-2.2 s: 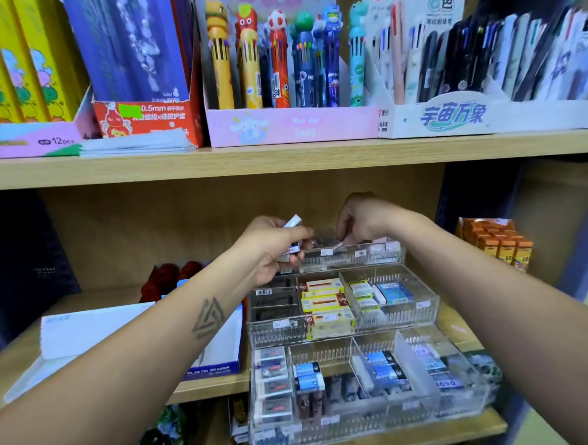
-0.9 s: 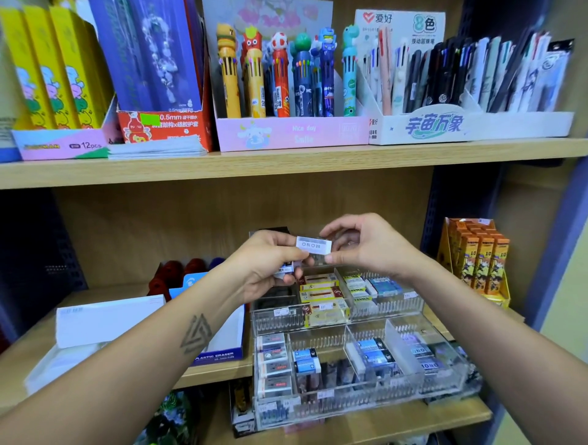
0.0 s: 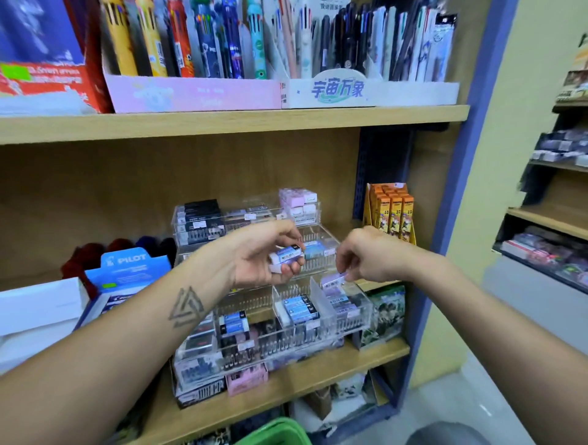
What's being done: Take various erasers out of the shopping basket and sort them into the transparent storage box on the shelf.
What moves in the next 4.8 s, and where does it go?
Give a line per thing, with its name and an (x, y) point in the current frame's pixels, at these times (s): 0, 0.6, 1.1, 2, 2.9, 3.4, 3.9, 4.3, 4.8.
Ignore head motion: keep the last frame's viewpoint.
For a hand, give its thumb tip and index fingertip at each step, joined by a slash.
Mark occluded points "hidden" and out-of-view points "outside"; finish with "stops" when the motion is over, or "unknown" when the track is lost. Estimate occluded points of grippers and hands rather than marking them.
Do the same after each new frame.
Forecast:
purple MONO eraser: (333, 280) (349, 301) (347, 311) (347, 310) (330, 279) hidden hidden hidden hidden
small blue and black eraser: (288, 254) (299, 272) (302, 274) (304, 276) (295, 274) (303, 282) (284, 279) (277, 281) (226, 324)
purple and white eraser: (276, 267) (286, 283) (287, 282) (289, 281) (278, 280) (283, 287) (257, 286) (241, 282) (211, 294)
left hand: (302, 242)/(304, 249) (305, 272)/(307, 268) (308, 274)/(307, 269) (311, 274)/(311, 267) (301, 272)/(303, 267) (308, 279)/(308, 271) (291, 271)/(287, 271) (250, 280)/(253, 272) (212, 302)/(215, 287)
right hand: (345, 278)/(341, 272) (358, 293)/(353, 289) (356, 305)/(351, 305) (357, 306)/(345, 304) (343, 283)/(335, 275) (334, 285)/(332, 284) (293, 296)/(277, 263) (281, 287)/(277, 275) (243, 335)/(239, 332)

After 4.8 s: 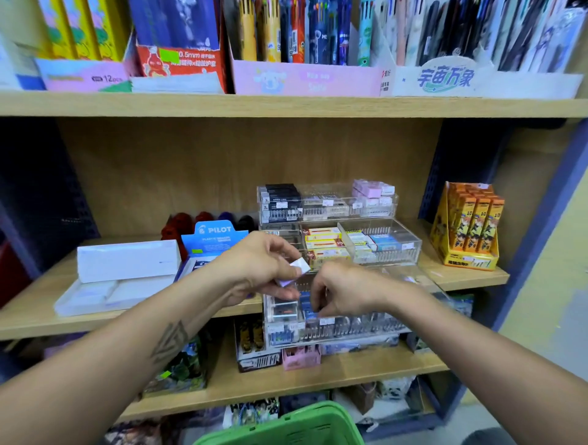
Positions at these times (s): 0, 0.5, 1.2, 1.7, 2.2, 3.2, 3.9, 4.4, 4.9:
purple and white eraser: (295, 270) (306, 258) (392, 238) (410, 274) (409, 282) hidden hidden hidden hidden
left hand: (296, 276)/(298, 264) (299, 269)/(298, 251) (396, 253)/(390, 227) (371, 261)/(382, 238) (362, 267)/(377, 240) outside outside outside outside
right hand: (318, 313)/(315, 310) (330, 272)/(324, 254) (397, 246)/(391, 236) (426, 274)/(409, 269) (408, 283)/(402, 279) outside outside outside outside

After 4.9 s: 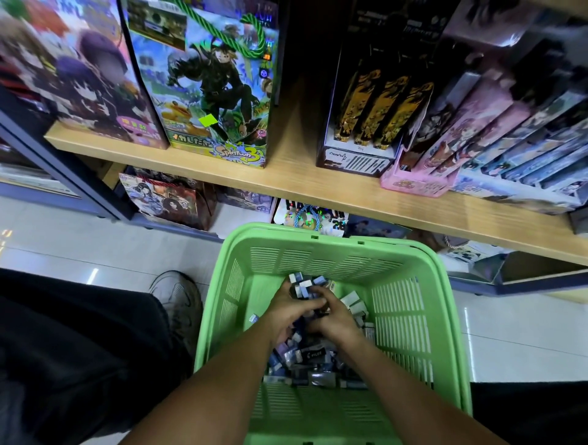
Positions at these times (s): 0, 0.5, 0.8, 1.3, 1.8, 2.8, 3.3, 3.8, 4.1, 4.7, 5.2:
yellow eraser with red stripe: hidden (324, 290) (335, 280) (351, 279) (355, 286) (344, 291) (370, 282) (431, 283) hidden outside outside
handful of assorted erasers: (306, 292) (302, 303) (305, 303) (315, 303) (318, 314) (314, 304) (333, 302) (372, 322) hidden hidden hidden
navy and white Pilot eraser: hidden hidden hidden hidden hidden hidden (345, 295) (385, 329) hidden hidden hidden
left hand: (325, 303)/(311, 286) (319, 302)/(308, 283) (320, 305)/(317, 289) (331, 295)/(329, 277) (344, 292)/(334, 292) (336, 302)/(327, 285) (360, 305)/(355, 289) (410, 340)/(415, 299) unknown
right hand: (310, 334)/(308, 292) (328, 332)/(314, 298) (339, 309)/(327, 290) (360, 301)/(356, 293) (353, 306)/(351, 302) (348, 302)/(351, 294) (377, 312)/(376, 287) (449, 325)/(447, 270) unknown

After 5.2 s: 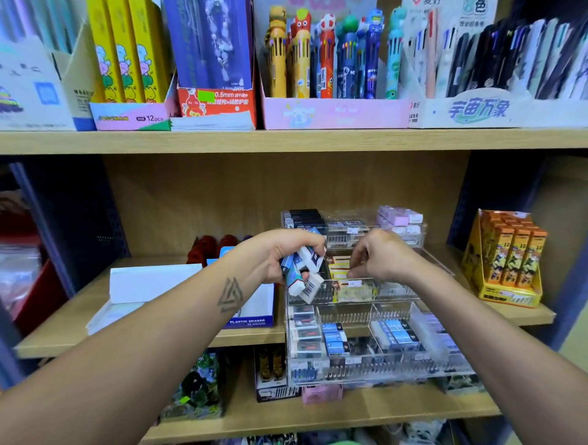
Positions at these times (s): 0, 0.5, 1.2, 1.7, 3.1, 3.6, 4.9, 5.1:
handful of assorted erasers: (302, 269) (238, 243) (185, 271) (299, 217) (299, 220) (286, 237) (200, 298) (199, 298)
white eraser with black label: (311, 288) (260, 256) (222, 261) (346, 216) hidden hidden hidden hidden
navy and white Pilot eraser: (311, 258) (241, 231) (191, 265) (307, 215) (308, 215) (326, 234) hidden hidden
light blue sleeved eraser: hidden (228, 213) (172, 244) hidden hidden (295, 210) hidden hidden
blue hexagonal stick eraser: (293, 278) (243, 262) (191, 292) (293, 233) (298, 241) (280, 260) (195, 317) (193, 318)
left hand: (321, 260)/(318, 257) (251, 227)/(250, 228) (201, 258)/(198, 252) (318, 210)/(315, 203) (321, 209)/(322, 208) (310, 233)/(307, 224) (217, 287)/(217, 277) (217, 289)/(216, 278)
right hand: (346, 279)/(353, 273) (263, 274)/(268, 261) (224, 273)/(229, 254) (349, 221)/(352, 209) (305, 227)/(307, 197) (343, 251)/(330, 235) (248, 276)/(247, 277) (250, 280)/(246, 279)

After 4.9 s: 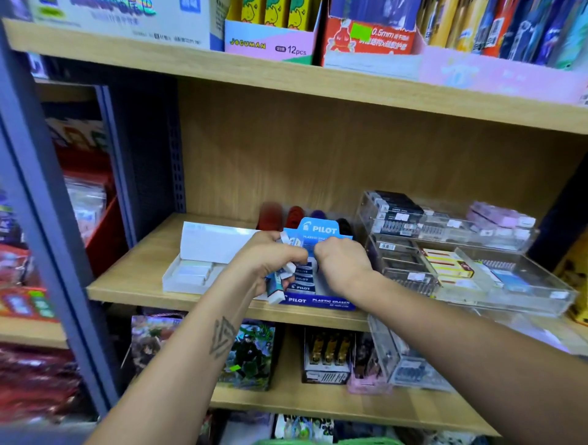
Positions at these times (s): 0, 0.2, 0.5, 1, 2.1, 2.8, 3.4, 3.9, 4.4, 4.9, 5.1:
handful of assorted erasers: (281, 269) (281, 270) (291, 270) (306, 267) (454, 222) (469, 245) (446, 234) (447, 231) (454, 243) (455, 227) (477, 226)
light blue sleeved eraser: hidden hidden (301, 240) (340, 241) (529, 248) (522, 281) (539, 281) (557, 281) (557, 281) (557, 281) hidden
blue hexagonal stick eraser: (275, 288) (274, 289) (286, 292) (305, 286) (443, 248) (463, 270) (475, 240) (493, 236) (492, 226) (504, 244) (531, 276)
left hand: (301, 261)/(301, 250) (302, 262)/(301, 251) (322, 250)/(318, 250) (328, 236)/(335, 251) (485, 230)/(484, 219) (495, 243)/(490, 235) (458, 216)/(452, 214) (464, 218)/(458, 221) (479, 223)/(486, 239) (472, 227)/(470, 224) (490, 236)/(489, 235)
right hand: (328, 255)/(322, 255) (330, 259)/(323, 258) (314, 265)/(296, 231) (339, 256)/(341, 234) (533, 265)/(531, 247) (526, 286)/(522, 287) (495, 250)/(489, 238) (505, 236)/(505, 227) (497, 249)/(490, 223) (519, 261)/(515, 243) (546, 283)/(537, 268)

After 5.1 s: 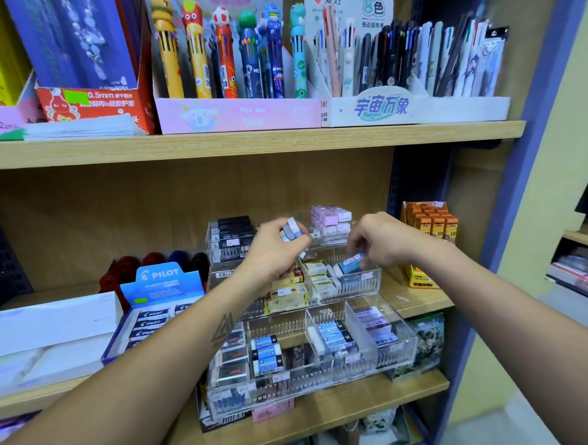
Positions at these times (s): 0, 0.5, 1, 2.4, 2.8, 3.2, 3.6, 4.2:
handful of assorted erasers: (293, 235) (293, 240) (291, 241) (274, 295) (281, 332) (282, 335) (282, 323) (264, 271)
blue Ain eraser: hidden hidden (302, 246) (340, 325) (334, 334) (329, 334) (332, 329) (332, 329)
grey wrapped eraser: hidden hidden hidden hidden hidden (291, 310) (293, 307) (307, 241)
small white barcode eraser: hidden hidden hidden hidden hidden hidden (295, 333) (278, 270)
left hand: (304, 241)/(305, 240) (305, 241)/(306, 239) (306, 235)/(305, 236) (296, 291)/(293, 282) (304, 324)/(304, 315) (305, 329)/(306, 321) (301, 319)/(304, 312) (270, 259)/(271, 256)
right hand: (359, 268)/(352, 256) (367, 264)/(357, 268) (352, 261)/(345, 269) (353, 330)/(347, 316) (350, 346)/(345, 341) (344, 345)/(338, 344) (322, 331)/(309, 310) (315, 249)/(313, 232)

